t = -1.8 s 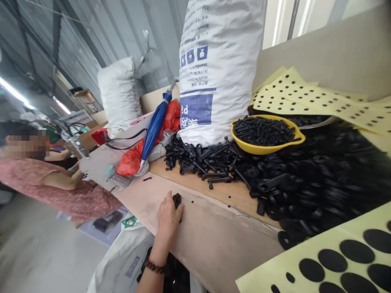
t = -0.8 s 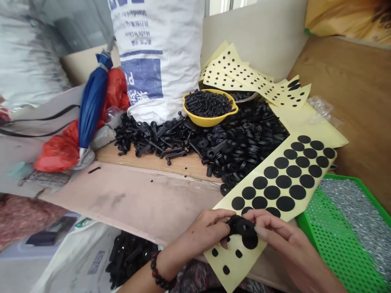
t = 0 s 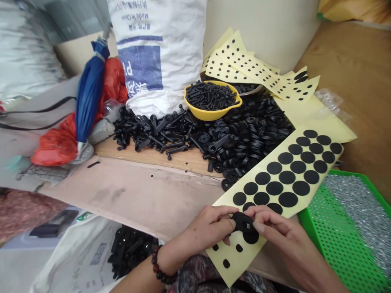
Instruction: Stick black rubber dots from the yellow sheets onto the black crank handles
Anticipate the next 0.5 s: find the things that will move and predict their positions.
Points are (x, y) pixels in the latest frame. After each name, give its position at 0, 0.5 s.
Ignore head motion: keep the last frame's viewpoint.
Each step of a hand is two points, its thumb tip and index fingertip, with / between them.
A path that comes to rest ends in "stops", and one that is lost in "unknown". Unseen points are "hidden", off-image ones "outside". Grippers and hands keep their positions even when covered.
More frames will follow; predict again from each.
left hand: (236, 224)/(247, 227) (238, 223)/(239, 218)

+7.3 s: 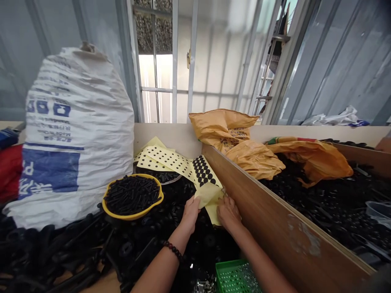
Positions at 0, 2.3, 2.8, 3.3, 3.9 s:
yellow sheet of large black dots: (205, 177) (205, 185) stops
left hand: (200, 196)/(204, 194) (226, 193)/(223, 190) (226, 183)/(225, 184) (226, 184)/(226, 185) (232, 187)/(230, 185)

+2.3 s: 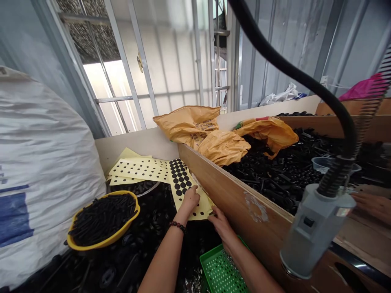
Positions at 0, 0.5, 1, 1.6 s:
left hand: (203, 190)/(201, 187) (203, 180)/(203, 180) (202, 181)/(204, 182) (207, 182)/(207, 181)

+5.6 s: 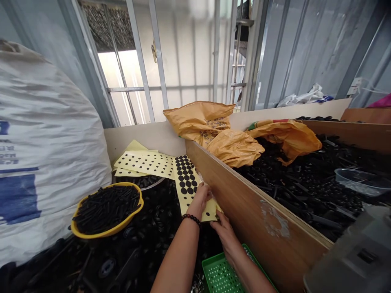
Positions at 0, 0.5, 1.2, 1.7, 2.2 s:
yellow sheet of large black dots: (190, 184) (191, 186) (187, 176) (199, 200) (199, 200)
left hand: (214, 183)/(213, 182) (213, 184)/(211, 180) (200, 205)/(198, 197) (187, 254)/(195, 237) outside
right hand: (211, 221)/(212, 210) (214, 221)/(213, 210) (218, 244)/(215, 222) outside/(236, 285) outside

